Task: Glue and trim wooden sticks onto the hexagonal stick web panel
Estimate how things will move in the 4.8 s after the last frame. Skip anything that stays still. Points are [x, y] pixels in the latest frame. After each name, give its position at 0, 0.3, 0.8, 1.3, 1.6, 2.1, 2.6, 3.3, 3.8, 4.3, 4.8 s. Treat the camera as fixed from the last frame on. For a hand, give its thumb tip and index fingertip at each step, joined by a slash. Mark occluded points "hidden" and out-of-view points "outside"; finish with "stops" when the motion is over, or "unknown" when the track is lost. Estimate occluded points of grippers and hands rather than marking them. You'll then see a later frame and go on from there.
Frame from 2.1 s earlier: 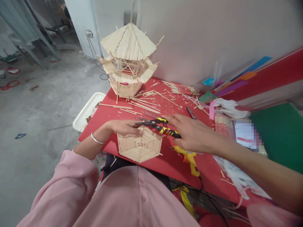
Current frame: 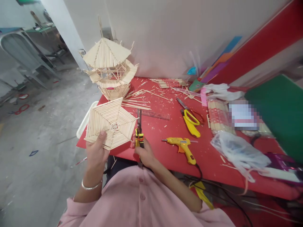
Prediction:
hexagonal wooden stick web panel: [112, 125] [108, 126] [115, 124] [116, 123] [116, 123] [114, 123] [127, 129] [129, 130] [130, 130] [131, 134] [132, 135]
black and yellow cutting snips: [140, 134] [143, 133] [156, 124] [144, 134] [144, 134] [146, 132] [161, 100] stops
left hand: [107, 128]/[99, 120] [102, 128]/[94, 120] [108, 126]/[108, 119] [109, 125]/[108, 117] [109, 124]/[108, 117] [109, 125]/[108, 118] [120, 131]/[122, 125] [123, 142]/[125, 137] [116, 127]/[117, 127] [117, 140]/[116, 142] [124, 129]/[123, 129]
right hand: [135, 148]/[133, 138] [136, 145]/[137, 140] [152, 142]/[151, 133] [145, 152]/[141, 142] [144, 152]/[140, 141] [146, 146]/[143, 138] [158, 106]/[166, 101] [147, 140]/[144, 142] [146, 139]/[143, 141] [148, 131]/[142, 123] [150, 147]/[144, 144]

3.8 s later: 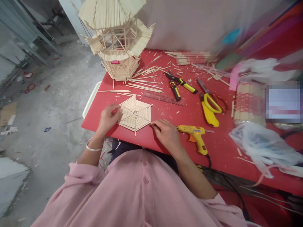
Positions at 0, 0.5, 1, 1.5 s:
left hand: [121, 111]/[122, 110] [121, 124]/[121, 126] [130, 113]/[129, 113] [125, 109]/[126, 112]
right hand: [153, 124]/[150, 127] [156, 116]/[150, 107] [157, 134]/[150, 129] [165, 128]/[160, 123]

